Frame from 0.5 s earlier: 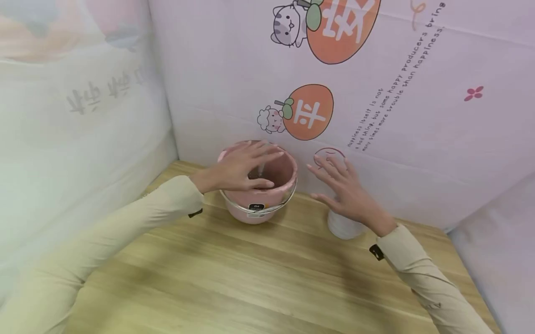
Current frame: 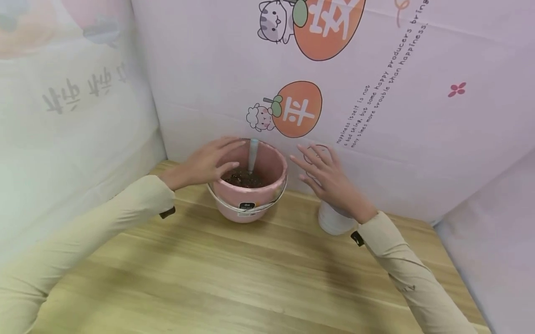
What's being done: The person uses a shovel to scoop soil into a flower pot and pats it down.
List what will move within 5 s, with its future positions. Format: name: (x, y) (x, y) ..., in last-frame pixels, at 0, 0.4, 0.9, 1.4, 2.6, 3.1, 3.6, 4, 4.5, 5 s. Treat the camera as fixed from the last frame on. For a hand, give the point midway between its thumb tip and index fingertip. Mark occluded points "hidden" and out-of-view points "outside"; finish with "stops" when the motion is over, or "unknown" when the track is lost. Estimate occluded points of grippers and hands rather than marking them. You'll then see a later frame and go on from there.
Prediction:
small blue garden shovel: (252, 158) (252, 158) (252, 158) (252, 158) (265, 163) (266, 169) (269, 173) (274, 175) stops
pink bucket with white handle: (247, 181) (247, 181) (247, 181) (246, 181) (258, 185) (260, 186) stops
left hand: (246, 153) (224, 142) (219, 151) (219, 156) (232, 162) (236, 168) stops
right hand: (302, 168) (297, 163) (293, 156) (282, 158) (272, 166) (269, 169) (274, 171) (281, 172) stops

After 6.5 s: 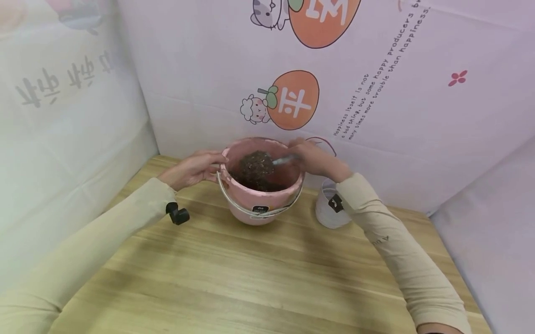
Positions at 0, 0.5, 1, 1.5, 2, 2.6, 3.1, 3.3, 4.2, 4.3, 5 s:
small blue garden shovel: (275, 162) (283, 159) (291, 157) (298, 157) (311, 154) (326, 156) (345, 160) (352, 162) (365, 183) (365, 187) (359, 199)
right hand: (287, 163) (296, 159) (304, 158) (312, 160) (326, 156) (341, 159) (361, 163) (367, 166) (381, 185) (381, 189) (380, 197)

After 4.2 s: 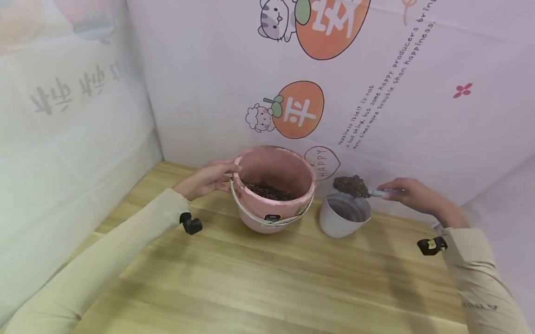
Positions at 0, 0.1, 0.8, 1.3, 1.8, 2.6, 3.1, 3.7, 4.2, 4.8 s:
small blue garden shovel: (369, 192) (370, 195) (364, 207) (359, 206) (357, 203) (361, 195) (363, 186) (357, 165) (349, 161) (327, 161)
right hand: (385, 194) (386, 198) (385, 206) (376, 199) (380, 196) (389, 193) (393, 186) (389, 171) (378, 167) (355, 163)

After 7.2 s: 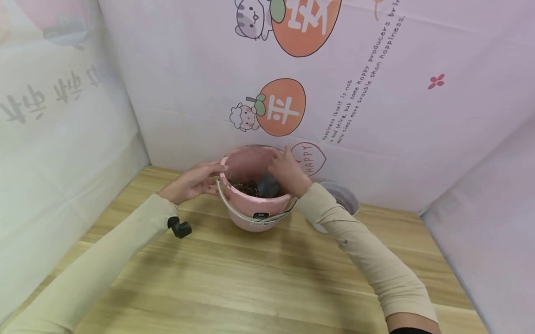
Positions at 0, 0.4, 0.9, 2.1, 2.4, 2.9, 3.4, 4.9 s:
right hand: (281, 170) (278, 179) (276, 179) (273, 181) (275, 183) (272, 183) (273, 179) (276, 180)

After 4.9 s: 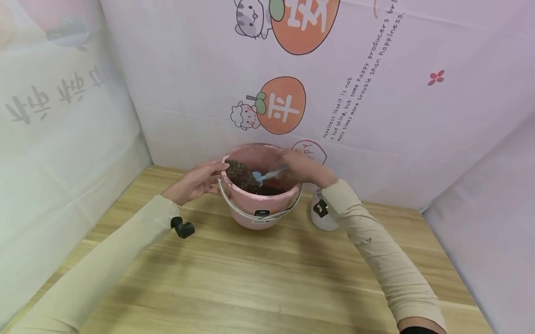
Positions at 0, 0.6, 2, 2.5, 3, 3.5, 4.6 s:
small blue garden shovel: (263, 177) (263, 176) (276, 164) (283, 161) (287, 161) (296, 162) (319, 163)
right hand: (277, 178) (278, 175) (294, 164) (299, 163) (305, 164) (313, 164) (336, 166)

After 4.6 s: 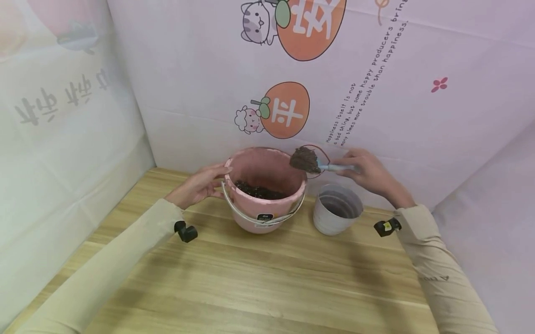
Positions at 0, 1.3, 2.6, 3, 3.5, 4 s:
small blue garden shovel: (323, 167) (351, 185) (363, 192) (362, 187) (359, 183) (353, 170)
right hand: (339, 170) (370, 188) (385, 191) (386, 185) (385, 182) (382, 172)

